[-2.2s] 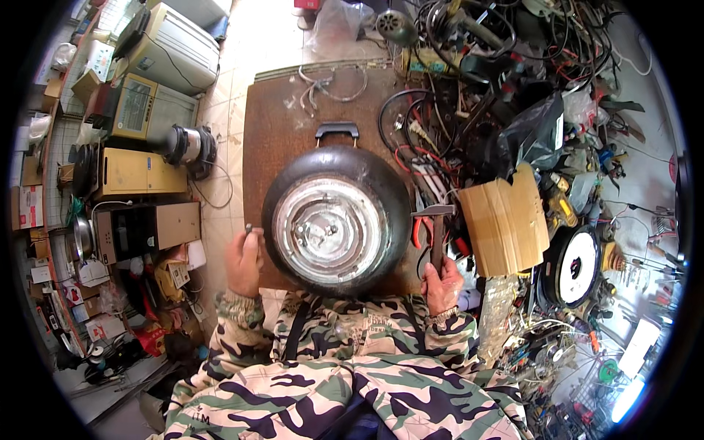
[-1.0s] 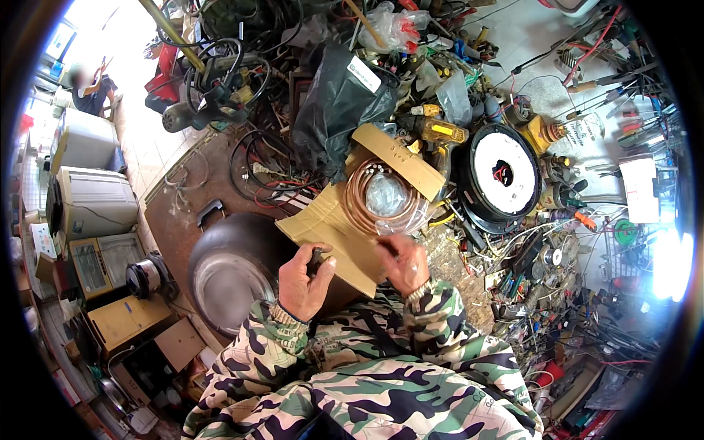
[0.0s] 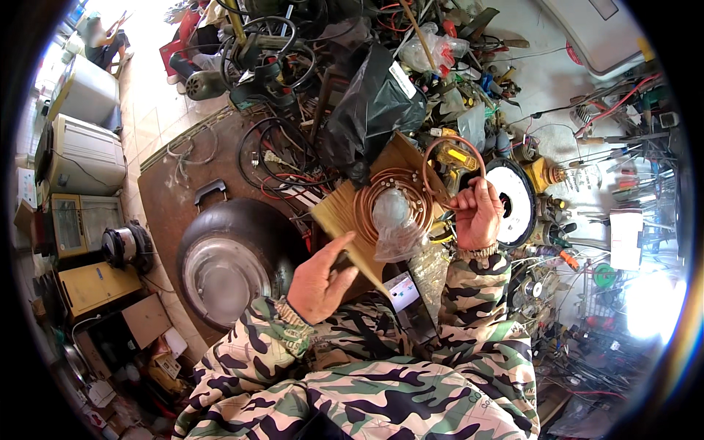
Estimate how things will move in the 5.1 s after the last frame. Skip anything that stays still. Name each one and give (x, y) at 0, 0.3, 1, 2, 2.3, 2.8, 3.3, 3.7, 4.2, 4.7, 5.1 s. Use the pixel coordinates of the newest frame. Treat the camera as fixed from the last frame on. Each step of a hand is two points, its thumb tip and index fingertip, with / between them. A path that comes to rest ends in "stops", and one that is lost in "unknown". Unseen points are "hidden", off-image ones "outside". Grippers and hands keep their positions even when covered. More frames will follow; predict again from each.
copper heating element ring: (453, 170) (421, 187) (307, 287) (256, 346) (286, 340) (316, 308) (227, 279) (234, 271) (283, 267) (279, 262) (276, 263)
dark metal chisel: (341, 261) (345, 252) hidden (222, 359) (200, 310) (180, 237) (180, 257) stops
left hand: (351, 271)/(350, 233) (360, 264)/(352, 236) (267, 326)/(294, 291) (241, 360)/(245, 354) (213, 347)/(228, 341) (188, 238)/(184, 231) (182, 261)/(179, 256) (202, 308)/(194, 297) (213, 292)/(204, 287) stops
right hand: (483, 179)/(471, 180) (440, 188)/(433, 197) (324, 341)/(298, 329) (283, 341)/(283, 321) (308, 332)/(307, 322) (343, 300)/(343, 288) (244, 259)/(235, 242) (253, 249)/(248, 236) (300, 245)/(302, 239) (296, 237)/(299, 233) (295, 239)/(295, 233)

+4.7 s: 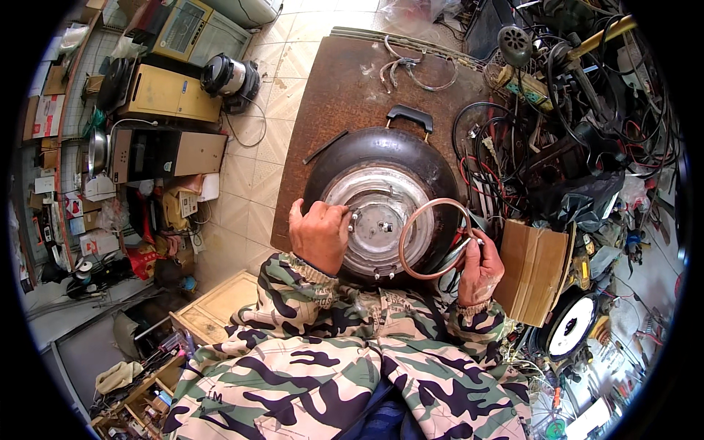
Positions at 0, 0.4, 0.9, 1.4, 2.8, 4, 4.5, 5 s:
copper heating element ring: (435, 239) (431, 238) (411, 242) (461, 216) (261, 223) (265, 227) (290, 205) (303, 195)
red-handled pliers: hidden hidden hidden (466, 232) (459, 234) (488, 250) (450, 269) (381, 203)
left hand: (348, 214)/(344, 208) (345, 215)/(342, 209) (346, 213)/(340, 206) (300, 195)/(298, 185) (248, 225)/(270, 227) (258, 229)/(278, 231) (304, 212)/(311, 212) (331, 206)/(330, 196)
right hand: (474, 238)/(470, 230) (470, 236)/(468, 227) (450, 241)/(453, 230) (485, 236)/(486, 224) (453, 241)/(464, 242) (477, 258)/(474, 265) (446, 291)/(448, 285) (414, 208)/(400, 182)

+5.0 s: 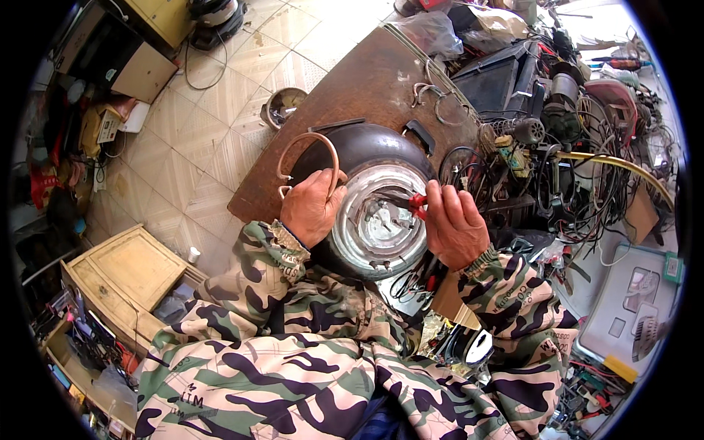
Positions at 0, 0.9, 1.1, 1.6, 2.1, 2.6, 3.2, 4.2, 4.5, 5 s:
copper heating element ring: (308, 165) (302, 162) (301, 162) (301, 162) (299, 162) (299, 162) (300, 161) (288, 161) (261, 180) (272, 207)
red-handled pliers: (409, 201) (398, 199) (402, 193) (398, 198) (397, 188) (398, 178) (394, 181) (410, 265) (407, 263) (415, 261)
black electric wok with silver base: (368, 202) (368, 202) (368, 202) (368, 202) (368, 202) (368, 202) (368, 202) (368, 202) (368, 202) (352, 201)
left hand: (340, 187)/(339, 176) (339, 180)/(333, 173) (338, 179)/(333, 173) (341, 179)/(333, 173) (339, 180)/(333, 174) (339, 180)/(333, 175) (339, 180)/(332, 175) (310, 169)/(312, 178) (256, 176)/(263, 186) (271, 204)/(271, 208)
right hand: (433, 214)/(432, 190) (427, 200)/(425, 188) (430, 196)/(425, 181) (419, 199)/(420, 183) (427, 191)/(415, 173) (423, 179)/(412, 168) (421, 179)/(413, 172) (397, 269)/(405, 268) (406, 264)/(410, 258) (347, 278)/(345, 275)

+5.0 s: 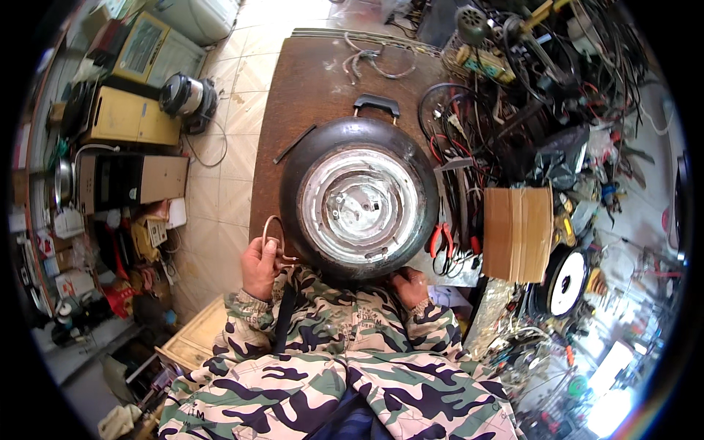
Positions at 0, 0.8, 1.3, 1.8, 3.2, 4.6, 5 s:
copper heating element ring: (275, 241) (274, 224) (275, 233) (316, 326) (370, 326) (369, 213) (372, 209)
left hand: (271, 239)/(276, 242) (284, 221)/(284, 218) (274, 229)/(282, 236) (265, 299)/(289, 319) (311, 283)/(309, 278) (336, 231)/(311, 196) (342, 228)/(312, 190)
right hand: (392, 273)/(392, 271) (333, 295)/(344, 283) (360, 273)/(364, 268) (357, 335)/(326, 309) (398, 317)/(396, 302) (401, 205)/(404, 183) (404, 202)/(408, 180)

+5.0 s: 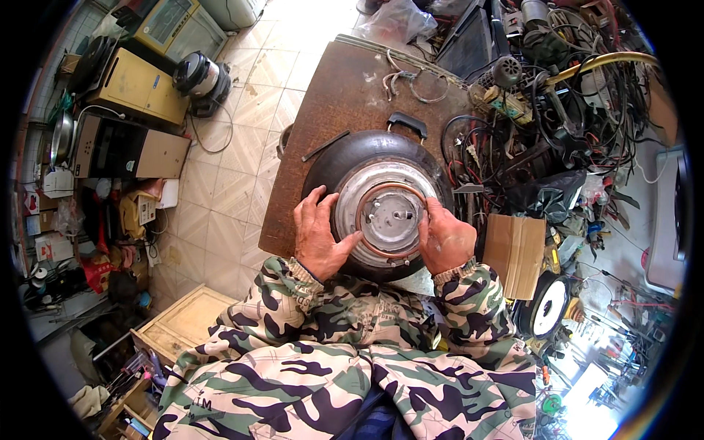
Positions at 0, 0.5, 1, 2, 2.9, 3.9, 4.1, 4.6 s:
copper heating element ring: (392, 220) (390, 220) (390, 223) (318, 269) (273, 228) (312, 192) stops
long black screwdriver: hidden hidden hidden hidden hidden (423, 213) (419, 210) (402, 202)
left hand: (358, 235)/(335, 193) (355, 236)/(344, 188) (353, 238)/(350, 187) (289, 232)/(301, 241) (249, 225)/(259, 229) (359, 214)/(341, 197) stops
right hand: (422, 217)/(428, 198) (420, 217)/(426, 206) (424, 223)/(429, 213) (397, 299)/(415, 266) (450, 216)/(457, 214) (456, 230)/(452, 211) (446, 222)/(444, 204) (421, 209)/(417, 192)

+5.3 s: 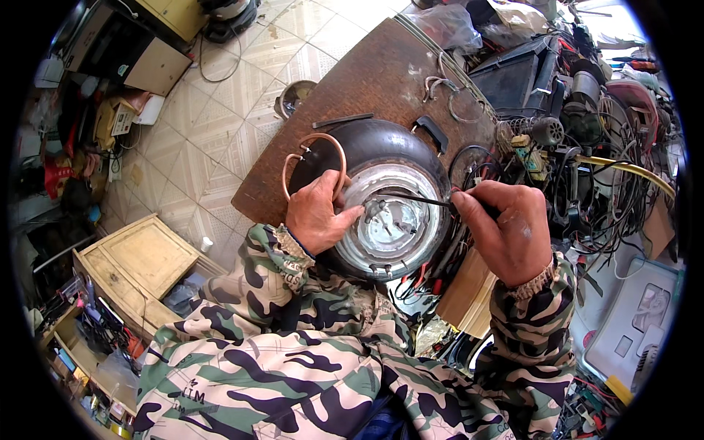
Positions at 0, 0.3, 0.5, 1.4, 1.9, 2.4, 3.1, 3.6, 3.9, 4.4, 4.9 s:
long black screwdriver: (436, 202) (434, 205) (432, 208) (429, 235) (431, 231) (414, 228) (427, 216) (437, 206) (444, 199) (454, 231) (428, 215)
left hand: (358, 209)/(345, 185) (358, 209)/(345, 184) (358, 208)/(345, 183) (358, 210)/(346, 184) (360, 210)/(348, 184) (357, 212)/(347, 183) (354, 213)/(348, 185) (361, 208)/(353, 171) (356, 213)/(350, 185) (346, 209)/(339, 184) (347, 208)/(338, 183)
right hand: (461, 197)/(469, 207) (455, 198)/(459, 205) (453, 211)/(454, 204) (446, 259)/(446, 241) (455, 257)/(453, 236) (440, 252)/(432, 232) (380, 172)/(377, 166) (316, 150)/(311, 142) (468, 198)/(461, 186) (472, 251)/(473, 233) (441, 229)/(443, 219)

